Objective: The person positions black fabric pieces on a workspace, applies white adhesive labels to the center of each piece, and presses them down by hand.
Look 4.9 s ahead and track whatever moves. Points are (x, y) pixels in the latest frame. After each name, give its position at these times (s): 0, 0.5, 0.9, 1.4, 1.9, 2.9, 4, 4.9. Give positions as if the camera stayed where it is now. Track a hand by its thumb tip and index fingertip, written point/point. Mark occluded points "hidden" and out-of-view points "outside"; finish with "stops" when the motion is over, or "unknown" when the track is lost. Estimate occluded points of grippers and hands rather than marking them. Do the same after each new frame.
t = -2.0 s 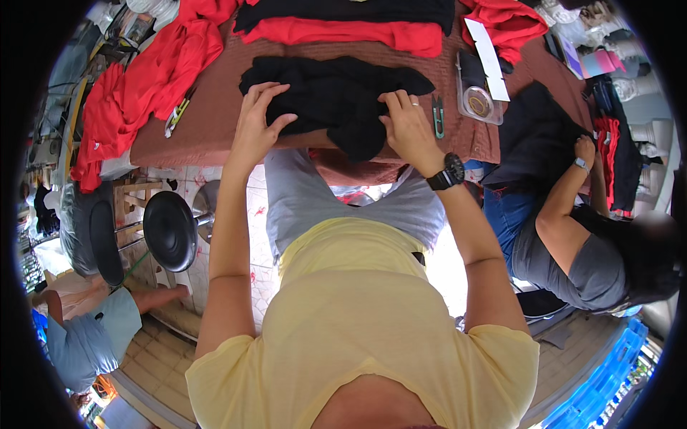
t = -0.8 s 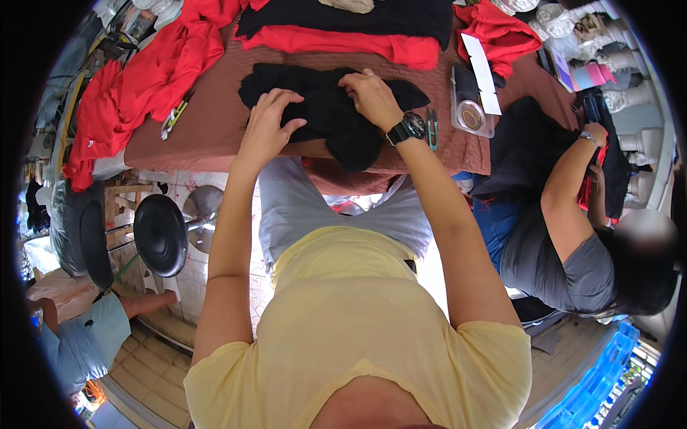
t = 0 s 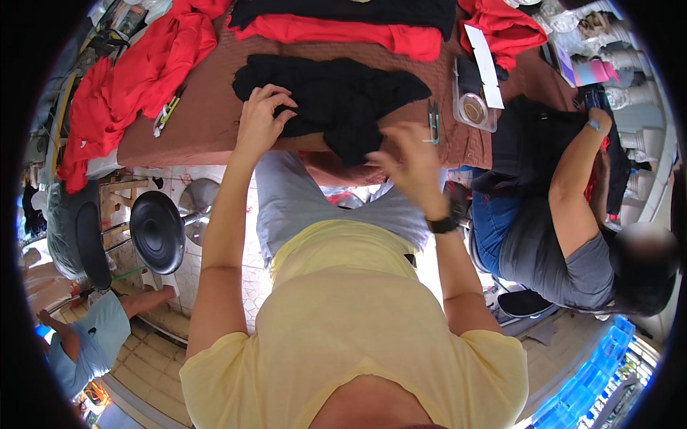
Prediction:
black fabric piece: (331, 99) (313, 67) (309, 90) (310, 33) (302, 40) (319, 104) (296, 94) (332, 114)
small white label: hidden (336, 51) hidden hidden hidden (360, 91) (362, 95) (457, 94)
left hand: (291, 114)/(291, 99) (198, 36)/(240, 34) (224, 74)/(231, 67) (111, 46)/(120, 36) (122, 8)/outside (297, 102)/(295, 86) (361, 111)/(354, 86) (353, 95)/(345, 67)
right hand: (375, 158)/(387, 132) (458, 31)/(414, 33) (391, 42)/(384, 36) outside outside (381, 96)/(378, 91) (365, 90)/(363, 84) (459, 88)/(463, 92)

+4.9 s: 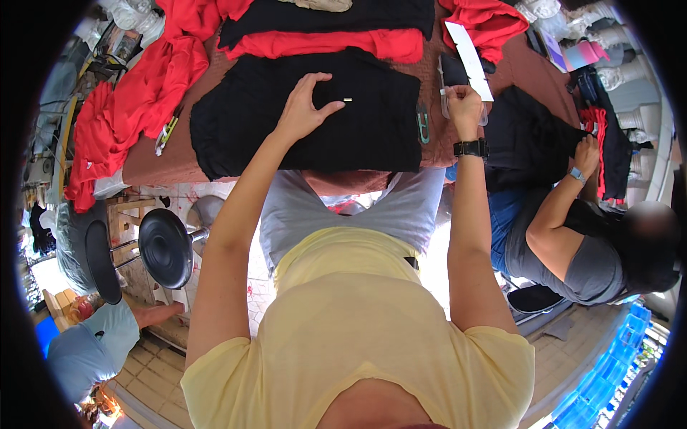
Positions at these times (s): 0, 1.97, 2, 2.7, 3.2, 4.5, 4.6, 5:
black fabric piece: (322, 123) (284, 107) (282, 115) (189, 100) (319, 73) (315, 47) (318, 68) (322, 106)
left hand: (340, 104)/(330, 77) (299, 129)/(283, 114) (298, 130)/(282, 115) (187, 225)/(223, 205) (190, 104)/(222, 83) (155, 104)/(149, 95) (177, 138)/(172, 127) (305, 17)/outside
right hand: (447, 86)/(451, 90) (191, 193)/(192, 182) (178, 254)/(172, 246) (327, 47)/(264, 48) outside (468, 54)/(475, 44) (450, 96)/(454, 86) (408, 126)/(401, 107)

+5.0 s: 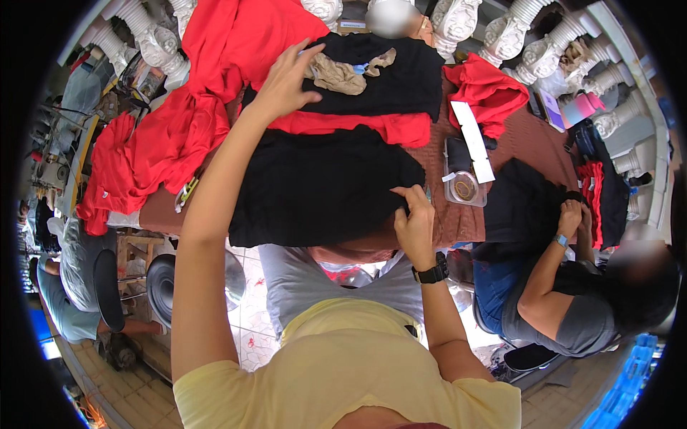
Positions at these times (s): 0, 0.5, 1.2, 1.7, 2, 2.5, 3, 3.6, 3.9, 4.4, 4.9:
black fabric piece: (327, 188) (369, 178) (477, 88) (408, 44) (355, 47) (339, 61) (328, 41) (362, 33) (360, 56) (357, 93) (357, 93)
black fabric piece: hidden (342, 30) (319, 162) (316, 162) (316, 162) (316, 162) (316, 162) (316, 162) (316, 162) (289, 155) (383, 96)
bunch of beige and light blue cloth: (343, 72) (346, 54) (296, 212) (295, 207) (295, 207) (295, 207) (295, 207) (295, 207) (295, 207) (295, 207) (314, 195)
left hand: (316, 96)/(322, 45) (312, 45)/(321, 21) (270, 199)/(285, 157) (353, 69)/(343, 70) (240, 20)/(250, 13) (184, 18)/(187, 17) (166, 13)/(169, 5) outside (230, 2)/outside (260, 171)/(259, 156) (287, 209)/(293, 171)
right hand: (407, 211)/(401, 193) (439, 186)/(439, 149) (598, 38)/(599, 20) unknown

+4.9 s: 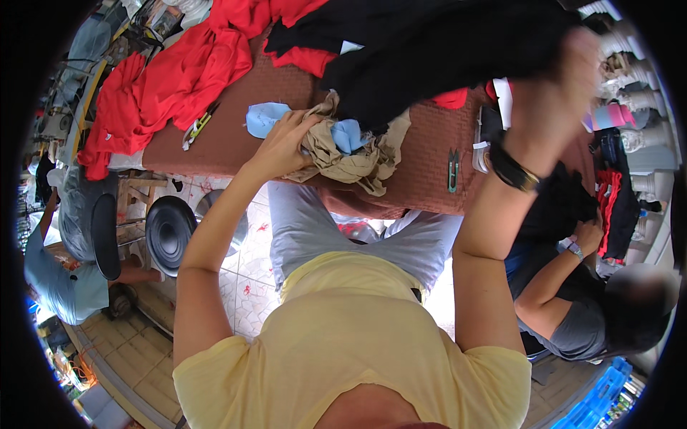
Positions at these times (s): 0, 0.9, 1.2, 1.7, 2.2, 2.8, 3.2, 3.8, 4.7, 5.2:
black fabric piece: (445, 56) (555, 136) (463, 80) (375, 70) (367, 65) (313, 154) (298, 167) (359, 329) (356, 176) (351, 179)
bunch of beige and light blue cloth: (346, 145) outside (394, 2) hidden hidden (381, 86) stops
right hand: (559, 52)/(565, 32) (550, 116)/(552, 71) (547, 42)/(528, 14) (484, 16)/(477, 8) outside (314, 233)/(310, 214) (380, 167)/(392, 161) (523, 283)/(533, 243) (443, 236)/(453, 214) (438, 195)/(447, 181)

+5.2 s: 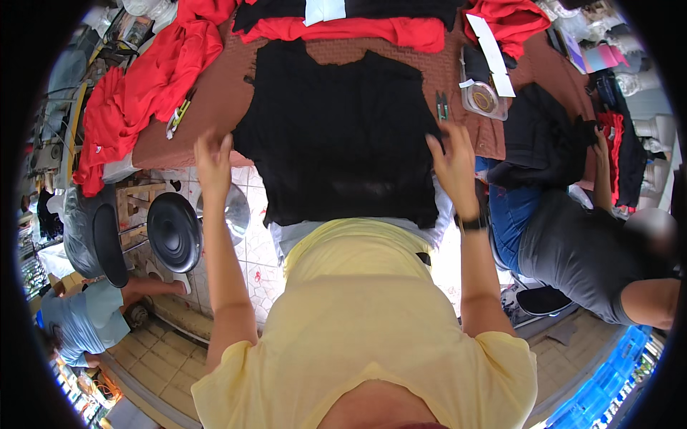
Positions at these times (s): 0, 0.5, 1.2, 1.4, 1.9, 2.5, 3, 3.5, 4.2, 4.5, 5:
black fabric piece: (338, 134) (335, 121) (342, 126) (343, 134) (328, 114) (336, 109) (342, 125) (331, 122) (338, 128) stops
white notched template card: (492, 56) (492, 56) (492, 56) (492, 56) (492, 56) (485, 50) (506, 21) (356, 116) (372, 96) stops
left hand: (227, 138)/(214, 130) (223, 120)/(210, 118) (235, 175)/(239, 181) (237, 183)/(233, 184) (401, 101)/(409, 80) (421, 98)/(419, 71) (395, 47)/(388, 25) (355, 111)/(347, 86) (347, 94)/(342, 76) (360, 127)/(351, 91) (356, 121)/(353, 89)
right hand: (434, 138)/(441, 124) (431, 55)/(439, 52) (448, 164)/(448, 162) (448, 168)/(449, 173) (438, 128)/(440, 114) (477, 41)/(501, 45) (519, 3)/(526, 2) (395, 68)/(394, 60) (385, 66)/(391, 52) stops

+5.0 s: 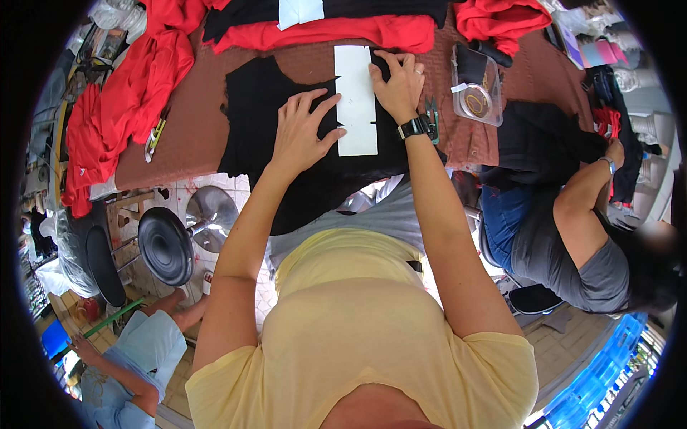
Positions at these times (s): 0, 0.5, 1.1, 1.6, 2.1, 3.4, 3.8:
left hand: (340, 132)/(336, 98) (333, 120)/(328, 89) (350, 155)/(350, 110) (346, 160)/(345, 114) (346, 159)/(342, 111) unknown

